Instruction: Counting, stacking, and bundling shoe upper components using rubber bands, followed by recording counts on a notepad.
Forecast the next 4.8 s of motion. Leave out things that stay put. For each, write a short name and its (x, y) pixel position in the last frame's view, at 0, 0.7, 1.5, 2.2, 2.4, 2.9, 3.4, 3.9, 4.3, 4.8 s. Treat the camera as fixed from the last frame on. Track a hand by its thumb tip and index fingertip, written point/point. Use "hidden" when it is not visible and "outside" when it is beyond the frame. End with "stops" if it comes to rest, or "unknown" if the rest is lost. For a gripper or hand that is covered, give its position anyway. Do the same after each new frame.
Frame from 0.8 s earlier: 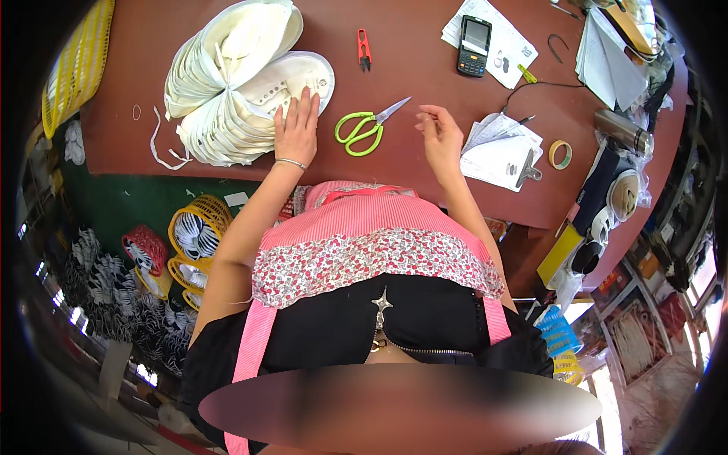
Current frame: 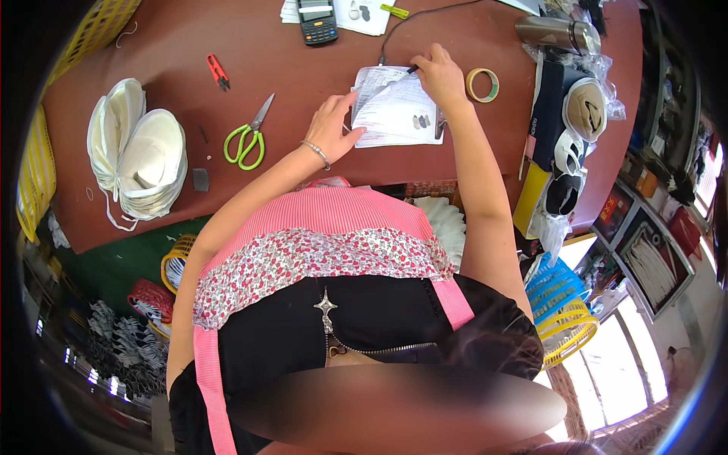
black and clear pen: (416, 67) (424, 97) (434, 105) (440, 109) (429, 104) (415, 104) (410, 103) (408, 106) (413, 107) (407, 106)
left hand: (360, 129)/(356, 93) (362, 129)/(365, 98) (362, 134)/(372, 107) (375, 141)/(384, 104) (370, 148)/(396, 120) (356, 149)/(380, 121) (352, 150)/(376, 117) unknown
right hand: (423, 68)/(415, 61) (402, 77)/(401, 68) (408, 84)/(410, 78) (419, 82)/(420, 76) (407, 78)/(418, 72) (393, 94)/(394, 92) (392, 89)/(388, 84) (388, 98)/(388, 92) (389, 98)/(390, 93) (390, 91)/(387, 88)

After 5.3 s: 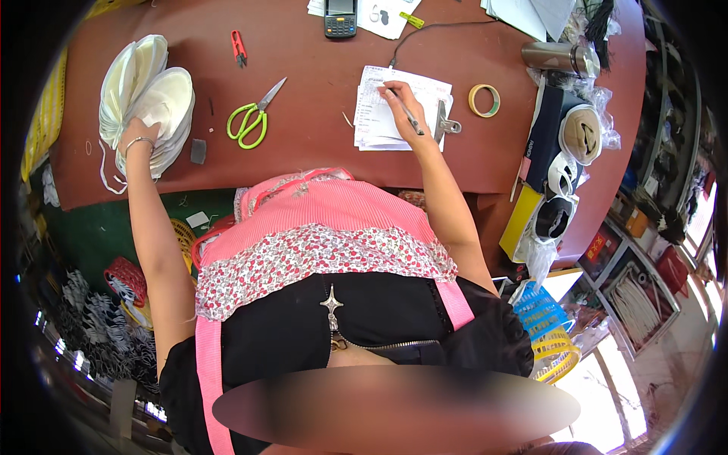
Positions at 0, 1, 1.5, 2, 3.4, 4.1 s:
left hand: (156, 128)/(137, 126) (236, 126)/(212, 98) (344, 149)/(358, 122) (357, 152)/(375, 116) (349, 148)/(374, 116) (334, 162)/(341, 137)
right hand: (389, 94)/(387, 89) (389, 94)/(385, 93) (382, 96)/(384, 92) (382, 103)/(387, 102) (407, 100)/(403, 84) (398, 95)/(402, 83)

